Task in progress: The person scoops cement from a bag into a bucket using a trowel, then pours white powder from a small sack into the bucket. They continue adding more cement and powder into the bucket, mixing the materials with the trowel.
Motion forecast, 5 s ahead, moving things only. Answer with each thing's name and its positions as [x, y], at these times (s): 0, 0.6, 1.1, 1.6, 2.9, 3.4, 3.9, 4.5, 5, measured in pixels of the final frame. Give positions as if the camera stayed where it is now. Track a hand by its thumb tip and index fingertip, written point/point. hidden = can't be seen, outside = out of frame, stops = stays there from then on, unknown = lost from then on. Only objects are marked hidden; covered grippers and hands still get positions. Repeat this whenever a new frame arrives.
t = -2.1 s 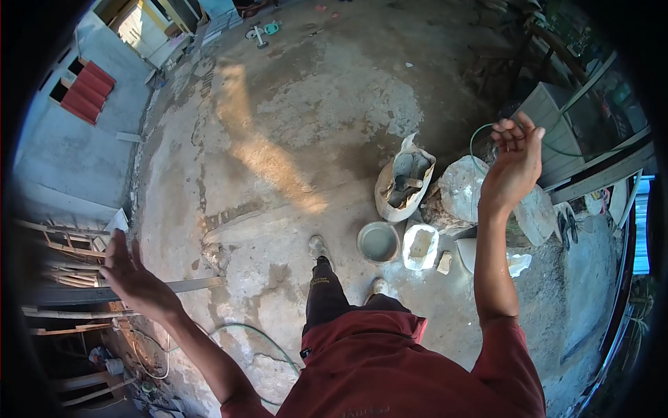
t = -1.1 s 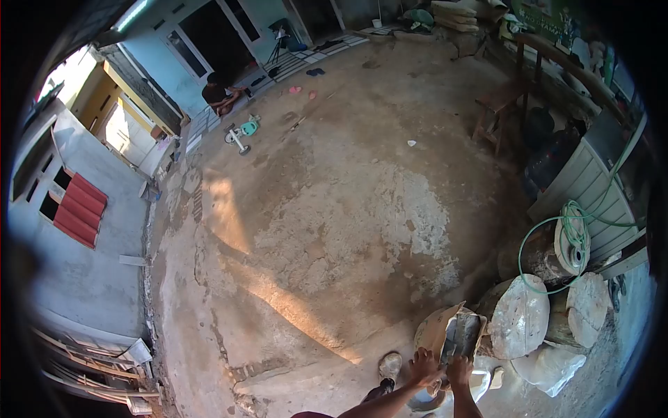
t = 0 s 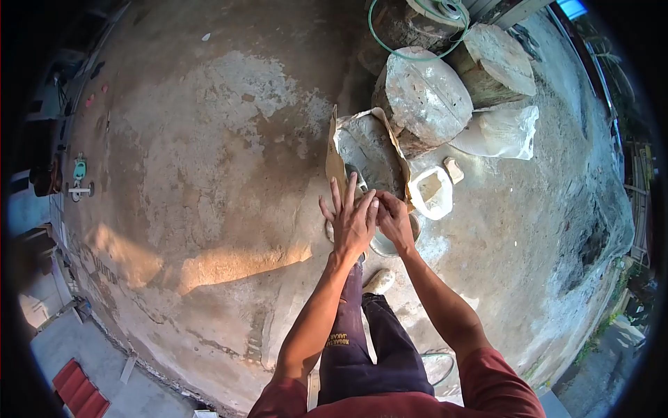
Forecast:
left hand: [374, 201]/[372, 191] [372, 204]/[371, 197] [371, 204]/[370, 197] [372, 204]/[371, 197] [371, 205]/[370, 198] [371, 205]/[369, 200] [368, 210]/[368, 193] [361, 215]/[344, 186] [353, 213]/[346, 198]
right hand: [377, 197]/[373, 192] [400, 180]/[398, 173] [397, 180]/[399, 167] [388, 139]/[381, 135] [388, 143]/[386, 137] [380, 143]/[379, 135] [399, 106]/[412, 104] [353, 191]/[360, 181] [386, 180]/[387, 180]

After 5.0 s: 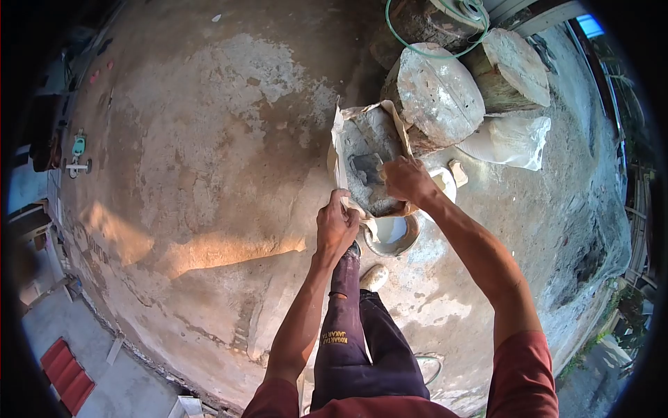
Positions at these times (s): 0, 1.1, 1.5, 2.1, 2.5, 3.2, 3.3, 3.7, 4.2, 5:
metal trowel with wooden handle: [371, 170] [384, 201] [382, 204] [375, 201] [372, 190] [364, 179] [364, 180] [364, 175] stops
left hand: [354, 208]/[347, 192] [356, 210]/[351, 190] [357, 209]/[353, 190] [354, 210]/[351, 190] [357, 211]/[352, 191] [365, 208]/[355, 184] [365, 209]/[353, 185] [370, 204]/[352, 181] [370, 196]/[358, 179] [345, 205]/[335, 186]
right hand: [391, 177]/[392, 177] [390, 210]/[392, 206] [386, 210]/[390, 201] [373, 213]/[379, 212] [375, 209]/[377, 205] [370, 202]/[374, 198] [371, 201]/[373, 199] [371, 201]/[369, 190] [372, 198]/[368, 191] [387, 207]/[382, 201]

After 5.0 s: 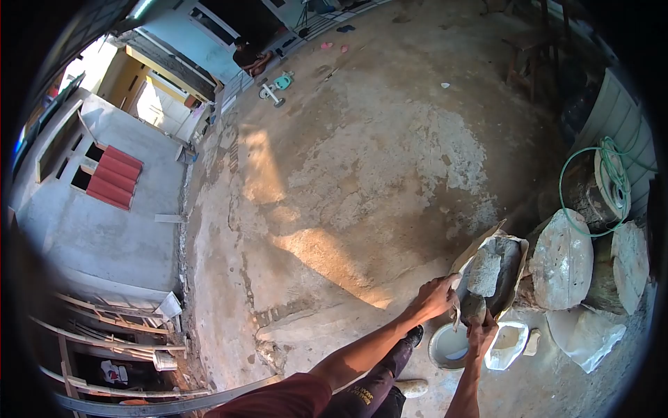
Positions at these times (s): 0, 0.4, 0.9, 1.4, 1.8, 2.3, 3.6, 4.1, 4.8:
metal trowel with wooden handle: [481, 282] [483, 286] [484, 295] [482, 314] [476, 353] [463, 367] [455, 352] [455, 353] [460, 359]
left hand: [453, 290]/[457, 273] [451, 295]/[457, 271] [448, 294]/[455, 271] [449, 292]/[456, 270] [465, 292]/[465, 272] [393, 371]/[395, 357] [393, 406]/[395, 391] [394, 405]/[395, 390] [399, 403]/[399, 388]
right hand: [474, 314]/[474, 309] [474, 322]/[477, 312] [471, 331]/[478, 319] [464, 355]/[472, 341] [455, 393]/[468, 378] [445, 402]/[456, 392] [440, 372]/[443, 367] [442, 373]/[448, 368] [447, 376]/[454, 374]

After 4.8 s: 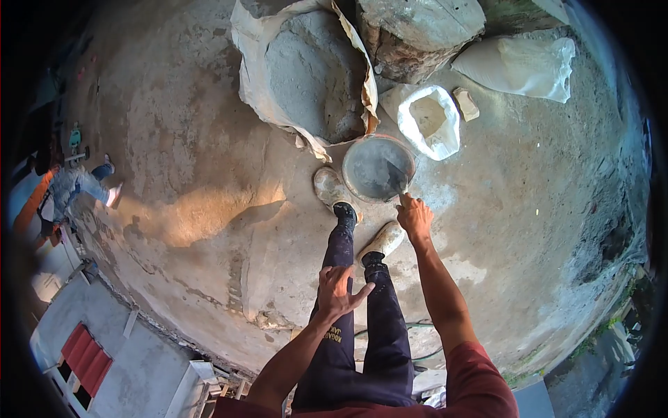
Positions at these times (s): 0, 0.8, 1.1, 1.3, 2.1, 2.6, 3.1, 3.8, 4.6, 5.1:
metal trowel with wooden handle: [397, 178] [331, 88] [315, 82] [311, 84] [306, 89] [298, 71] [297, 64] [309, 91] [318, 109] [319, 100]
left hand: [371, 284]/[355, 268] [357, 249]/[340, 234] [347, 246]/[330, 235] [344, 244]/[328, 232] [345, 245]/[329, 233] [347, 247]/[333, 235] [348, 247]/[335, 235] [355, 231]/[344, 218] [263, 222]/[253, 215] [254, 208]/[250, 201]
right hand: [400, 207]/[405, 198] [363, 147]/[371, 123] [318, 96]/[330, 92] [311, 100]/[322, 94] [309, 101]/[318, 87] [309, 106]/[322, 91] [317, 109]/[328, 91] [325, 124]/[331, 113] [342, 157]/[358, 150] [400, 359]/[402, 354]

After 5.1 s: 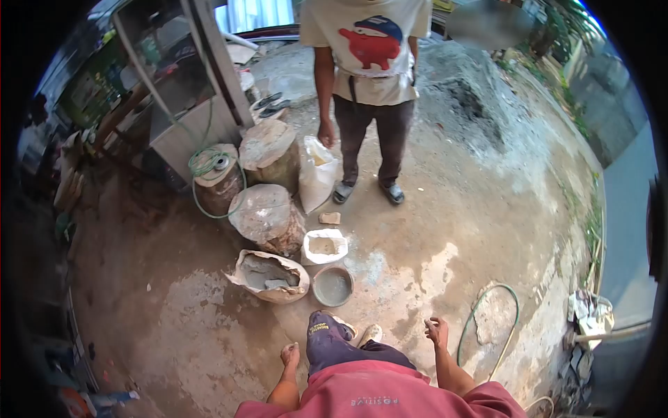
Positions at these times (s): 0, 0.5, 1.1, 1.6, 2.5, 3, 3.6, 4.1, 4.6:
left hand: [296, 340]/[293, 342] [333, 283]/[317, 274] [323, 295]/[309, 286] [318, 303]/[307, 299] [280, 351]/[277, 352] [265, 289]/[271, 306] [275, 305]/[276, 314] [275, 302]/[278, 312] [274, 292]/[283, 305]
right hand: [424, 319]/[429, 318] [486, 408]/[487, 414] unknown

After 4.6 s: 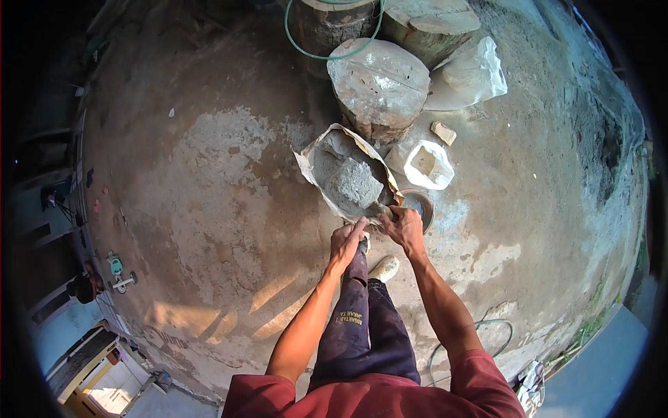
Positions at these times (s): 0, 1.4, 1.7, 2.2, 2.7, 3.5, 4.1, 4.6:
metal trowel with wooden handle: [361, 188] [422, 225] [413, 220] [413, 219] [411, 221] [406, 225] [408, 227] [407, 221]
left hand: [360, 217]/[359, 236] [378, 294]/[366, 277] [372, 295]/[360, 278] [372, 293]/[360, 277] [373, 291]/[362, 275] [375, 292]/[366, 275] [374, 285]/[370, 270] [378, 274]/[371, 258]
right hand: [381, 213]/[394, 216] [422, 251]/[425, 252] [409, 240]/[411, 243] [409, 237]/[412, 240] [409, 237]/[412, 240] [407, 241]/[406, 249] [409, 238]/[400, 247] [403, 238]/[400, 244]

